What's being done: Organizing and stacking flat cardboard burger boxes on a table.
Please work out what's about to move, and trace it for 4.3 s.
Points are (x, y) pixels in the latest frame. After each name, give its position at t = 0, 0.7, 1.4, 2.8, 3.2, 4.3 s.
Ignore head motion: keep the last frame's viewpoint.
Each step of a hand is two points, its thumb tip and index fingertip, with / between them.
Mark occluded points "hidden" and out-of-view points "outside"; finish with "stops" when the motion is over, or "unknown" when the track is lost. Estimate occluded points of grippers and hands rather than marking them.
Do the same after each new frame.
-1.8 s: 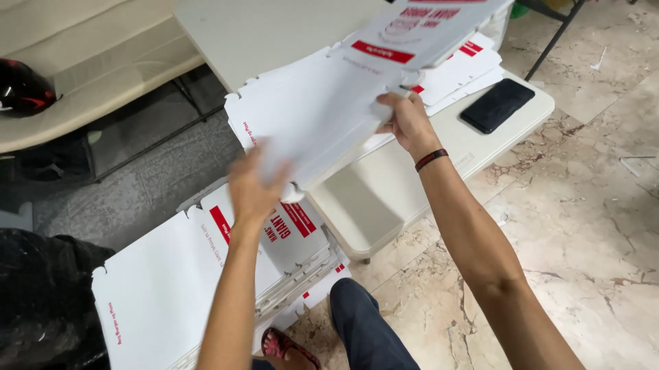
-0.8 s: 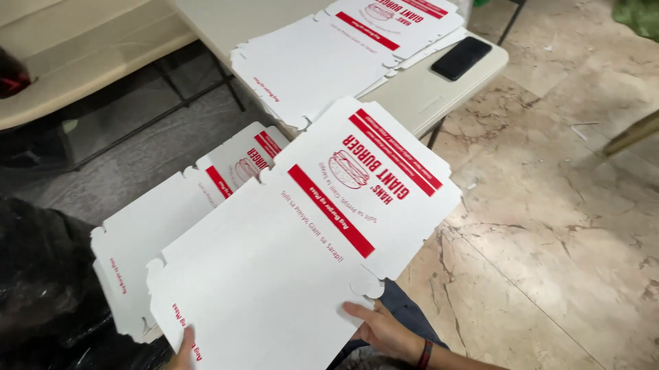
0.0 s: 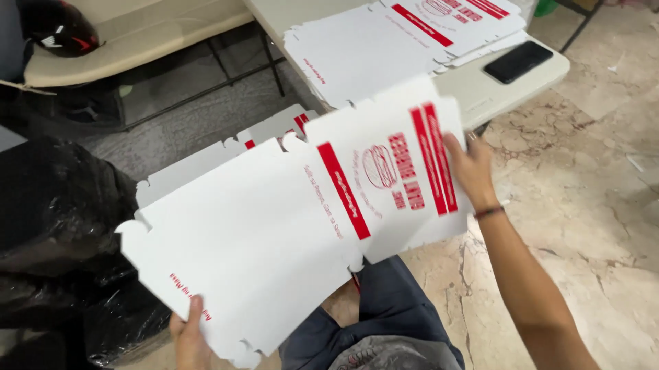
bundle of flat white burger boxes: (299, 216) (304, 288) (284, 274) (325, 317) (314, 309) (307, 325)
left hand: (197, 300)/(192, 296) (191, 362)/(165, 332) (144, 360)/(152, 365) (226, 349)/outside (246, 238)/(254, 249) (191, 292)/(218, 322)
right hand: (446, 136)/(450, 145) (507, 211)/(478, 192) (425, 185)/(425, 192) (295, 226)/(320, 223) (263, 247)/(298, 229) (352, 305)/(339, 297)

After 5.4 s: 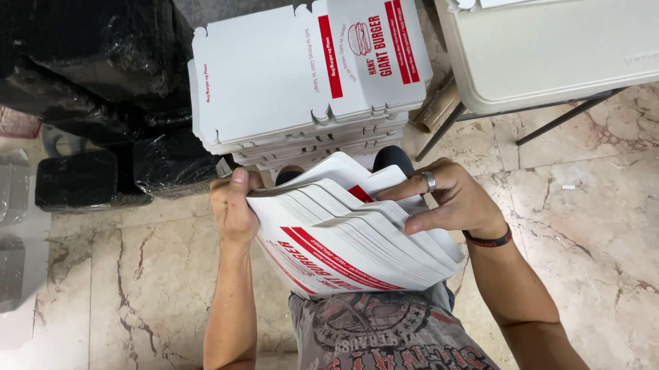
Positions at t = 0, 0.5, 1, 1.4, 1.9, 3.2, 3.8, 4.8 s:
left hand: (239, 173)/(261, 207) (239, 176)/(259, 209) (241, 174)/(262, 208) (241, 174)/(263, 210) (242, 175)/(263, 210) (248, 176)/(268, 209) (248, 176)/(259, 212) (238, 188)/(254, 218)
right hand: (399, 236)/(378, 195) (406, 223)/(381, 191) (397, 192)/(377, 175) (393, 238)/(373, 193) (391, 205)/(383, 170) (388, 193)/(371, 188) (393, 243)/(374, 188) (386, 204)/(359, 201)

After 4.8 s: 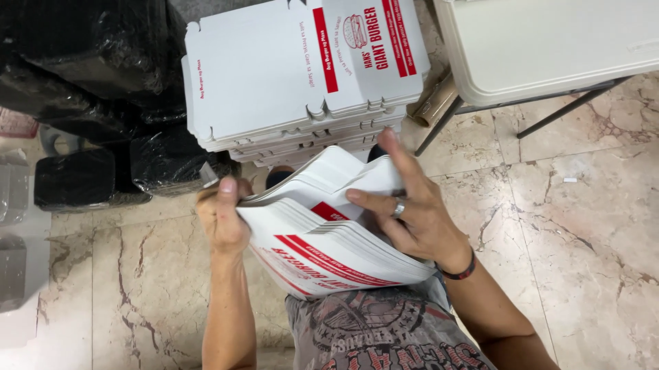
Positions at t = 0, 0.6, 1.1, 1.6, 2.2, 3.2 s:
bundle of flat white burger boxes: (335, 226) (324, 225) (342, 221) (340, 225) (343, 222) (340, 206)
left hand: (228, 184)/(246, 214) (223, 188)/(246, 215) (254, 175)/(272, 204) (248, 180)/(268, 210) (251, 181)/(271, 208) (351, 103)/(343, 137)
right hand: (380, 199)/(350, 196) (370, 238)/(347, 184) (393, 234)/(376, 188) (380, 197)/(360, 196) (384, 235)/(368, 199) (441, 153)/(434, 147)

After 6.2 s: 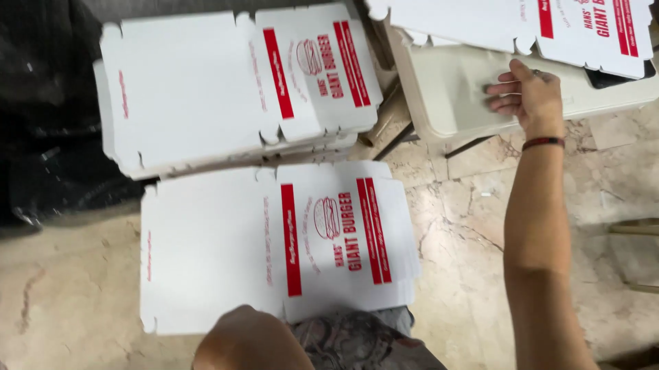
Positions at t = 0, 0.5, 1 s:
small batch of flat white burger boxes: (520, 21) outside outside
right hand: (510, 59)/(497, 77) (563, 55)/(566, 60) (581, 57)/(560, 83)

